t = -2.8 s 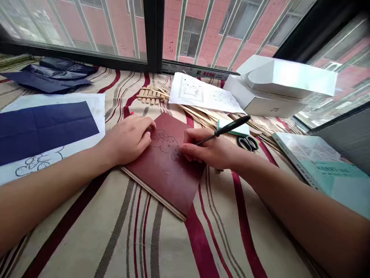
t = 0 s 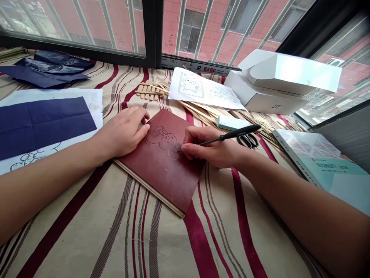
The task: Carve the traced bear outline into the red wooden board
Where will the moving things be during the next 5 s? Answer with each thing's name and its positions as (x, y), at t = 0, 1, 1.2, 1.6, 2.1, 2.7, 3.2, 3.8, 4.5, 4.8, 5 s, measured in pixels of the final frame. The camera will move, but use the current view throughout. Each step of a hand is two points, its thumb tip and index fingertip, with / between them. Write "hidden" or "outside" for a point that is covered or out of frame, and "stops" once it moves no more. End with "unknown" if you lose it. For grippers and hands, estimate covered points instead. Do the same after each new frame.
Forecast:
black-handled carving tool: (221, 138) (218, 146) (214, 124) (218, 129) (214, 129) (214, 131) (213, 130) stops
right hand: (177, 151)/(195, 153) (177, 152)/(182, 146) (174, 147)/(183, 146) (175, 148)/(185, 150) (176, 149)/(185, 154) stops

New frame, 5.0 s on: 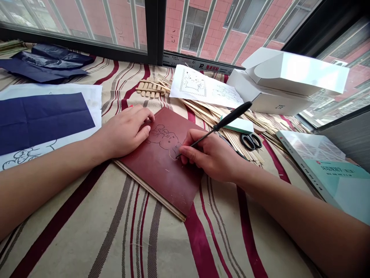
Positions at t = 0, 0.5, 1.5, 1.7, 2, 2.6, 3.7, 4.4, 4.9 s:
black-handled carving tool: (216, 128) (217, 127) (220, 134) (222, 138) (223, 140) (220, 133) stops

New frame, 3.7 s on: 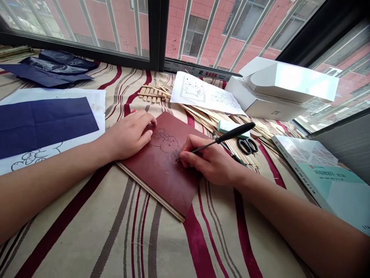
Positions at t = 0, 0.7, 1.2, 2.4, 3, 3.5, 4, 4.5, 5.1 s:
black-handled carving tool: (217, 140) (217, 139) (216, 138) (213, 136) (213, 133) (213, 134) (214, 138) stops
right hand: (178, 154)/(186, 160) (178, 156)/(187, 161) (179, 154)/(186, 161) (178, 150)/(186, 158) stops

